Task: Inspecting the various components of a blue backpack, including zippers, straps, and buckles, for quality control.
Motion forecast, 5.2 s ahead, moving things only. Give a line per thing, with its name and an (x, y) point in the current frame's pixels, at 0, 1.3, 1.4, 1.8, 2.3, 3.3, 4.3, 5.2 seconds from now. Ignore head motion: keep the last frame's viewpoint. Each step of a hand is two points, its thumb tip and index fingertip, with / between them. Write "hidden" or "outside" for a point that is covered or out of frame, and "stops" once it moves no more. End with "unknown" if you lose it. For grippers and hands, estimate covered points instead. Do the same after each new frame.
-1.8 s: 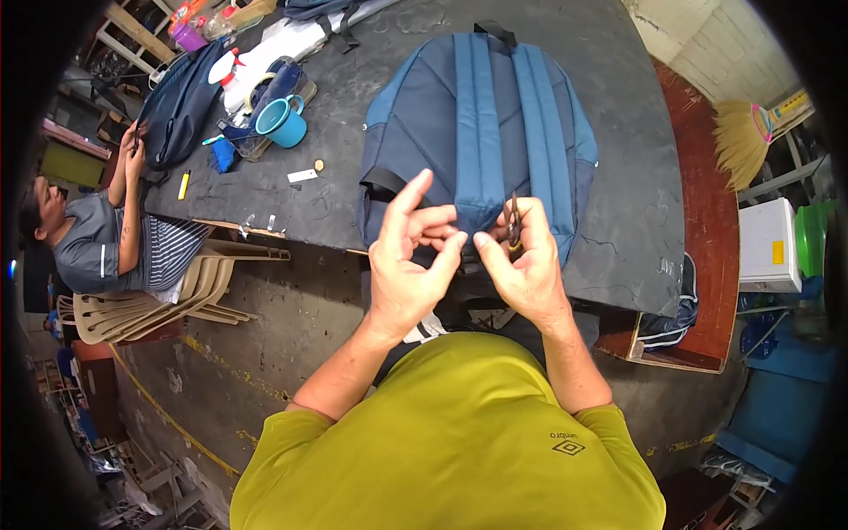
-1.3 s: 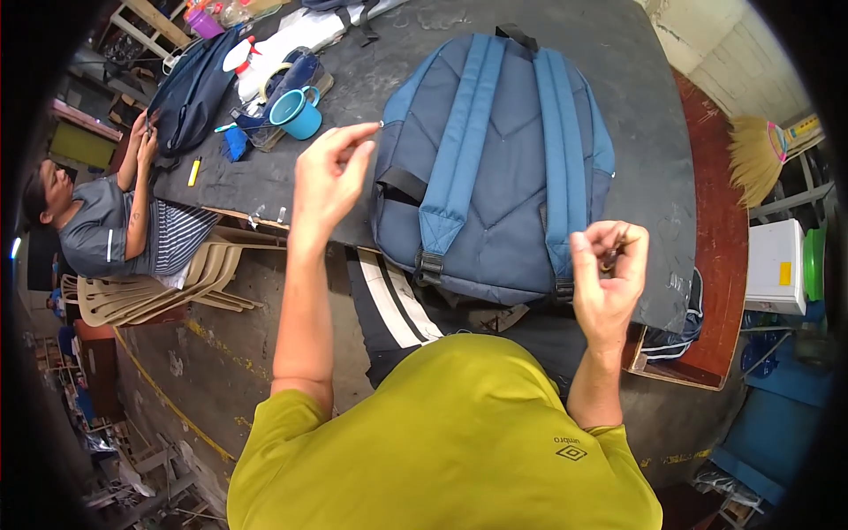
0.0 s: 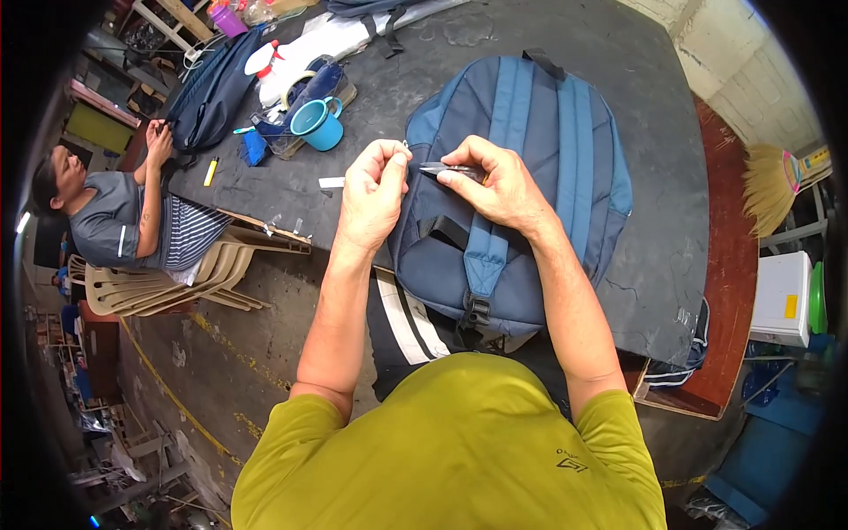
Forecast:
blue and navy backpack: (514, 192) (524, 201) (529, 196) (526, 173) (538, 176) (530, 179) stops
small thread snips: (450, 170) (609, 315) (619, 299) (627, 280) (600, 290) (552, 311) (568, 291) (532, 298)
left hand: (405, 152)/(410, 155) (408, 255)/(386, 213) (417, 238)/(397, 201) (491, 275)/(502, 266) (524, 276)/(540, 223) (476, 255)/(478, 264) (508, 294)/(507, 293) (492, 309)/(494, 308)
right hand: (443, 177)/(451, 165) (588, 302)/(600, 307) (590, 289)/(605, 292) (594, 268)/(616, 274) (565, 276)/(590, 268) (531, 295)/(545, 282) (544, 292)/(558, 273) (525, 300)/(537, 291)

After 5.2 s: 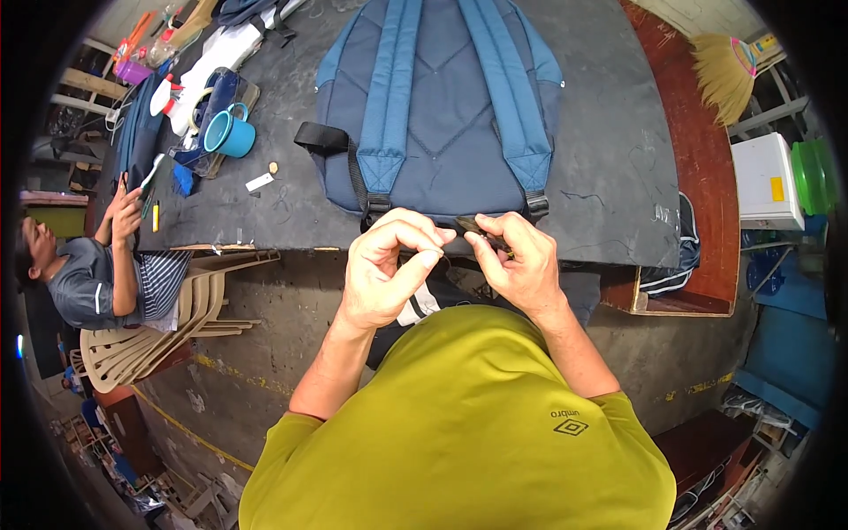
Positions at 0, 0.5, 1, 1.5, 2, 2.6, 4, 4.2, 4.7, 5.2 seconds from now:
blue and navy backpack: (439, 109) (439, 109) (439, 109) (439, 109) (435, 114) (435, 113) (453, 106) (437, 12) (457, 79) (464, 156)
small thread snips: (482, 233) (480, 229) (508, 224) (523, 206) (549, 192) (482, 243) (510, 227) (542, 238) (623, 209) (595, 189)
left hand: (433, 256)/(435, 254) (440, 262)/(440, 260) (433, 195)/(429, 190) (439, 231)/(439, 219) (353, 318)/(398, 287) (338, 191)/(296, 157) (398, 152)/(364, 113) (456, 128)/(490, 36) (405, 115)/(415, 94) (425, 237)/(439, 227)
right hand: (475, 237)/(485, 224) (477, 229)/(484, 220) (484, 224)/(499, 200) (499, 198)/(513, 180) (532, 181)/(541, 165) (465, 231)/(474, 222) (459, 237)/(504, 224) (494, 279)/(531, 226) (585, 191)/(599, 195) (558, 184)/(595, 199)

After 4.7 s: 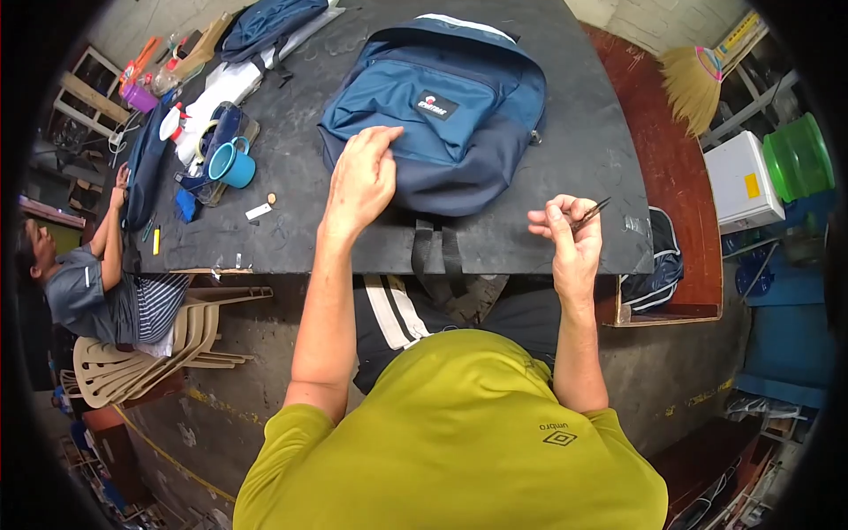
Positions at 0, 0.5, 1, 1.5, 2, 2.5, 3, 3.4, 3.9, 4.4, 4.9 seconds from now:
blue and navy backpack: (435, 117) (445, 184) (456, 188) (457, 208) (452, 216) (447, 217) (411, 210) (426, 232) (458, 243) (445, 222) (440, 205)
small thread snips: (587, 217) (561, 203) (583, 212) (586, 204) stops
left hand: (390, 150)/(398, 132) (409, 256)/(421, 247) (393, 87)/(395, 69) (390, 150)/(405, 126) (390, 222)/(413, 201) (340, 228)/(337, 200) (194, 222)/(231, 243) (210, 373)/(252, 352) (319, 414)/(327, 384) (279, 187)/(297, 179) (269, 125)/(327, 114)
right hand: (552, 207)/(566, 210) (527, 204)/(562, 214) (566, 201)/(581, 200) (568, 156)/(595, 124) (520, 137)/(508, 112) (558, 217)/(540, 203) (615, 197)/(592, 195) (635, 341)/(604, 340) (530, 99)/(525, 100) (622, 128)/(571, 126) (586, 116)/(554, 106)

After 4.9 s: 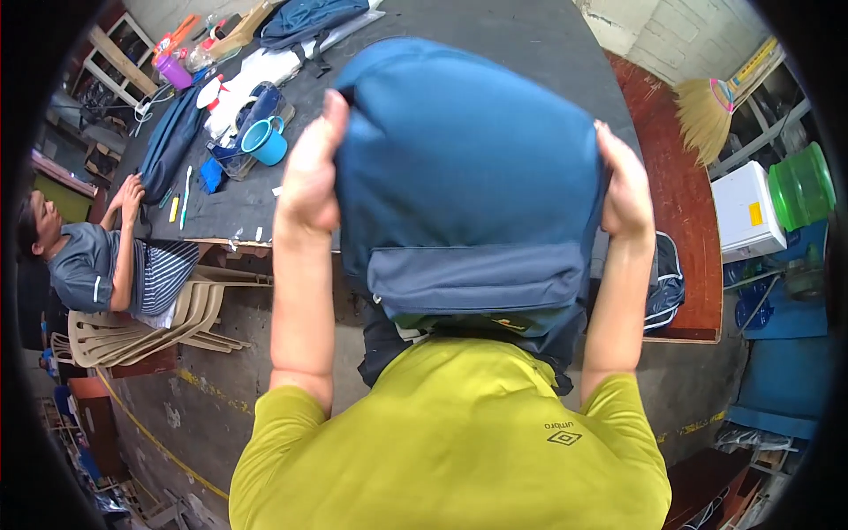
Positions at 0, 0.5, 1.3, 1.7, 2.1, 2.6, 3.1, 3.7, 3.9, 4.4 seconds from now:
blue and navy backpack: (466, 199) (464, 177) (457, 169) (426, 169) (421, 178) stops
small thread snips: (602, 208) (602, 208) (602, 208) (602, 208) (602, 208) (602, 208) (605, 210) (547, 192) (533, 173) (501, 195)
left hand: (327, 94)/(379, 97) (312, 52)/(317, 50) (355, 190)/(353, 195) (454, 164)/(461, 121) (460, 187)/(440, 184) (439, 186)/(445, 179) (451, 199)/(442, 189) (450, 189)/(448, 183) (458, 195)/(458, 181) (446, 177)/(443, 182)
right hand: (606, 128)/(578, 117) (582, 64)/(575, 73) (515, 229)/(525, 224) (446, 253)/(449, 241) (493, 221)/(494, 216) (504, 227)/(505, 223) (600, 213)/(608, 203) (535, 187)/(542, 170) (523, 177)/(526, 159) (485, 198)/(492, 176)

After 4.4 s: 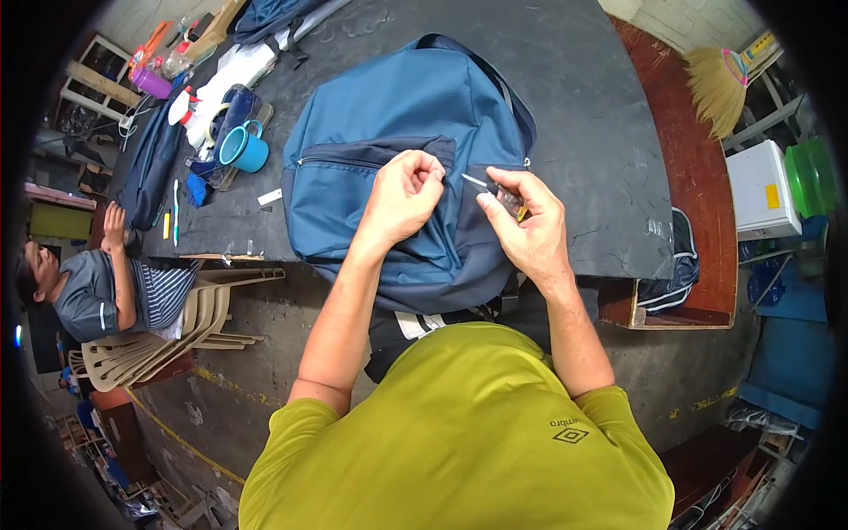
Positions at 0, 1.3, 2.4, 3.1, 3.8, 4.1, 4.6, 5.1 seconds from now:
blue and navy backpack: (408, 172) (408, 172) (426, 186) (445, 96) (438, 117) (445, 132) (469, 149) (471, 147)
small thread snips: (501, 196) (474, 204) (481, 174) (617, 41) (573, 93) (516, 126) (486, 146) (513, 165)
left hand: (440, 172)/(438, 177) (366, 138)/(380, 152) (346, 215)/(297, 177) (389, 185)/(366, 139) (375, 179)/(357, 179) (394, 152)/(348, 96) (419, 165)/(435, 171) (437, 170)/(432, 157)
right hand: (484, 197)/(491, 172) (450, 215)/(477, 181) (443, 186)/(457, 163) (575, 3)/(600, 2) (528, 56)/(527, 57) (467, 109)/(480, 107) (461, 136)/(469, 135) (482, 150)/(492, 141)

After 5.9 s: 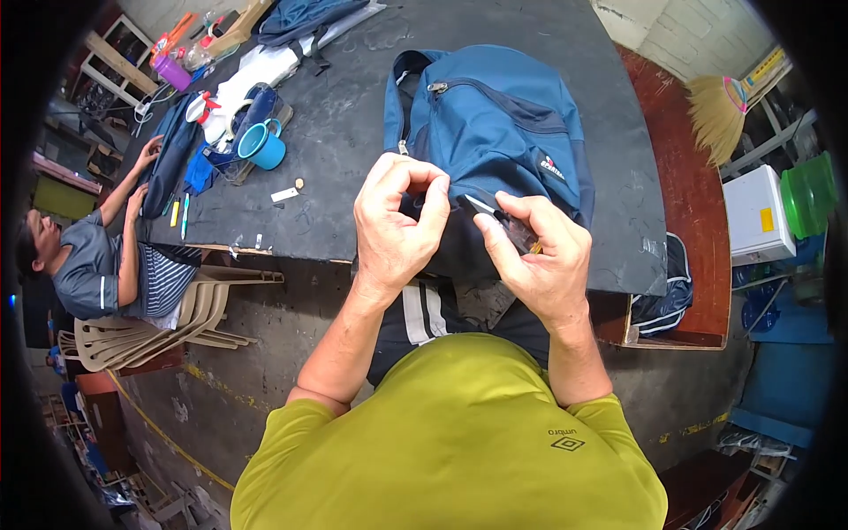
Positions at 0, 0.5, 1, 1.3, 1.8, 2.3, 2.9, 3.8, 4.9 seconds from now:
small thread snips: (506, 224) (481, 212) (597, 227) (591, 246) (573, 227) (580, 247) (587, 195) (589, 222) (595, 220)
left hand: (441, 183)/(437, 181) (440, 186)/(436, 187) (506, 190)/(525, 142) (455, 156)/(448, 157) (443, 173)/(451, 138) (528, 159)/(515, 172) (514, 176)/(514, 175) (535, 181)/(529, 181) (423, 144)/(428, 151)
right hand: (487, 219)/(503, 199) (466, 210)/(482, 197) (564, 210)/(584, 201) (563, 236)/(576, 222) (549, 213)/(552, 209) (557, 232)/(565, 217) (558, 188)/(553, 192) (571, 215)/(580, 212) (576, 208)/(593, 185)

